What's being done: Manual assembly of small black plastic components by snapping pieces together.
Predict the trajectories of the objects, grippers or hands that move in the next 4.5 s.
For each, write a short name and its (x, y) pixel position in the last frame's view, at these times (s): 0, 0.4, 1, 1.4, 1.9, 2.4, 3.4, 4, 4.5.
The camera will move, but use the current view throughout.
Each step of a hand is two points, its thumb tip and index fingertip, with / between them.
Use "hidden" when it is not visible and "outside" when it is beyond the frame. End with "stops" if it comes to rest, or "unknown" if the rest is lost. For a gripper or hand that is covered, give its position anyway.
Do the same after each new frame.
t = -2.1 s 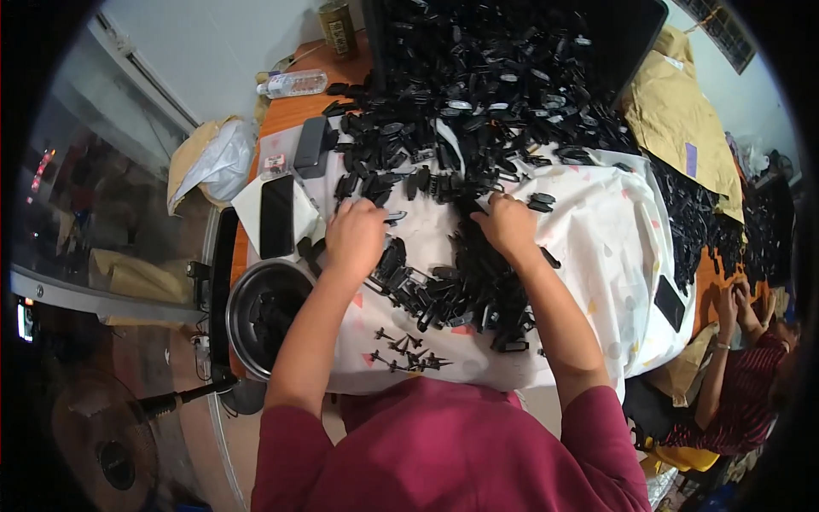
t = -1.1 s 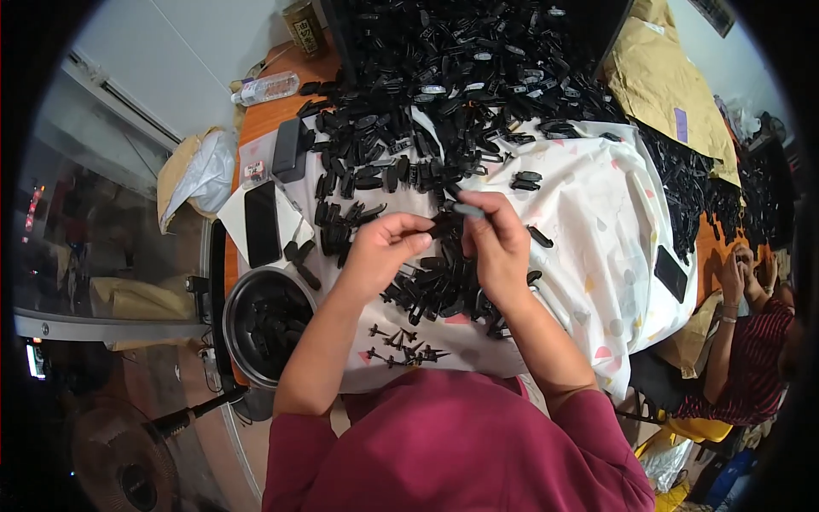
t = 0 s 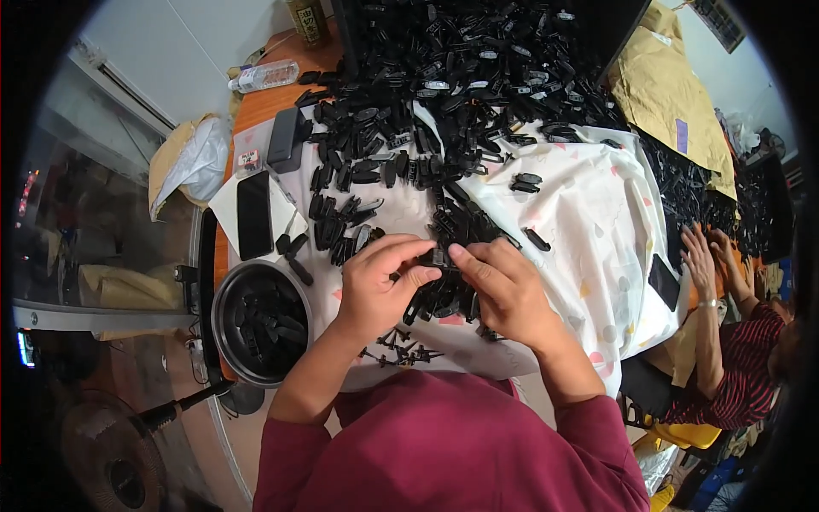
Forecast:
black plastic clip lever: (443, 259) (423, 265) hidden hidden hidden hidden hidden hidden hidden
black plastic clip body: hidden hidden (355, 202) (384, 205) (401, 229) (413, 228) hidden hidden hidden
black plastic clip lever: hidden hidden (377, 202) (401, 190) (427, 227) (421, 232) hidden hidden hidden
black plastic clip body: hidden hidden hidden hidden hidden hidden (367, 204) (402, 230) (417, 229)
black plastic clip lever: hidden hidden hidden hidden hidden hidden (418, 255) (418, 218) (432, 235)
left hand: (434, 268)/(427, 239) (404, 257)/(412, 242) (350, 211)/(344, 203) (383, 216)/(385, 191) (410, 244)/(400, 215) (416, 239)/(413, 216) (371, 199)/(372, 190) (413, 245)/(410, 224) (418, 239)/(409, 217)
right hand: (475, 272)/(458, 243) (425, 271)/(425, 242) (395, 211)/(391, 198) (417, 201)/(406, 191) (439, 214)/(436, 225) (430, 233)/(431, 233) (424, 260)/(426, 247) (426, 226)/(426, 207) (452, 245)/(437, 219)

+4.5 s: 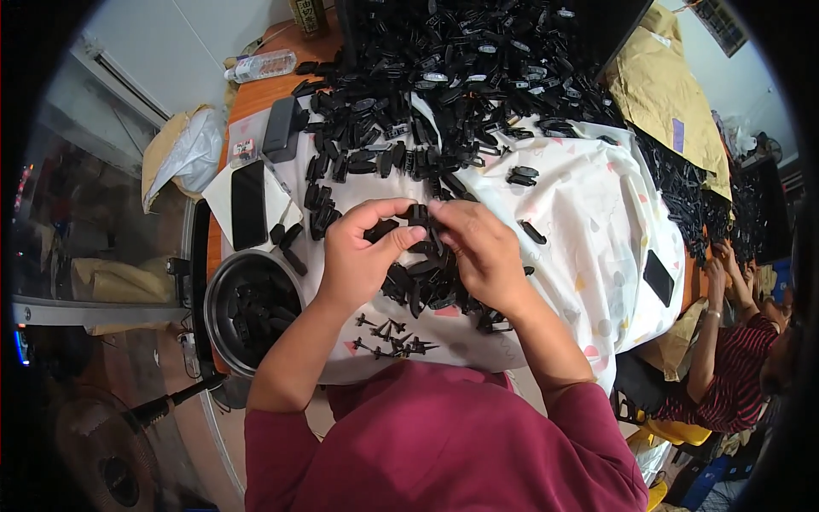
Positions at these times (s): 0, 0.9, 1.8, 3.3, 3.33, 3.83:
black plastic clip body: (416, 218) (337, 262) hidden hidden hidden hidden
black plastic clip lever: (431, 224) (345, 263) hidden hidden hidden hidden
black plastic clip body: hidden hidden (382, 236) (432, 241) (445, 244) hidden
black plastic clip lever: hidden hidden (414, 247) (442, 242) (451, 245) hidden
left hand: (416, 228)/(408, 206) (315, 262)/(317, 248) (378, 244)/(369, 239) (425, 246)/(429, 223) (424, 241)/(428, 221) (403, 222)/(406, 213)
right hand: (451, 235)/(437, 208) (358, 273)/(363, 261) (412, 269)/(419, 249) (447, 259)/(447, 224) (445, 259)/(448, 222) (446, 247)/(446, 225)

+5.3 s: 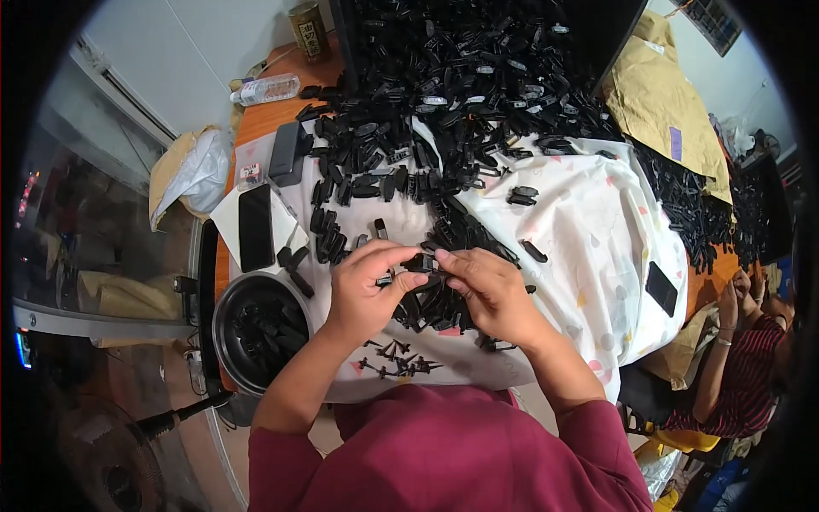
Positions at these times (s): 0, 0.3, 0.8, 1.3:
black plastic clip body: (415, 262) (420, 260) (398, 228) hidden
black plastic clip lever: (434, 262) (426, 260) (405, 231) hidden
left hand: (422, 278)/(415, 248) (423, 271)/(426, 249) (378, 219)/(387, 214) (384, 231)/(386, 223)
right hand: (455, 282)/(440, 253) (446, 282)/(437, 253) (407, 242)/(407, 228) (441, 248)/(443, 240)

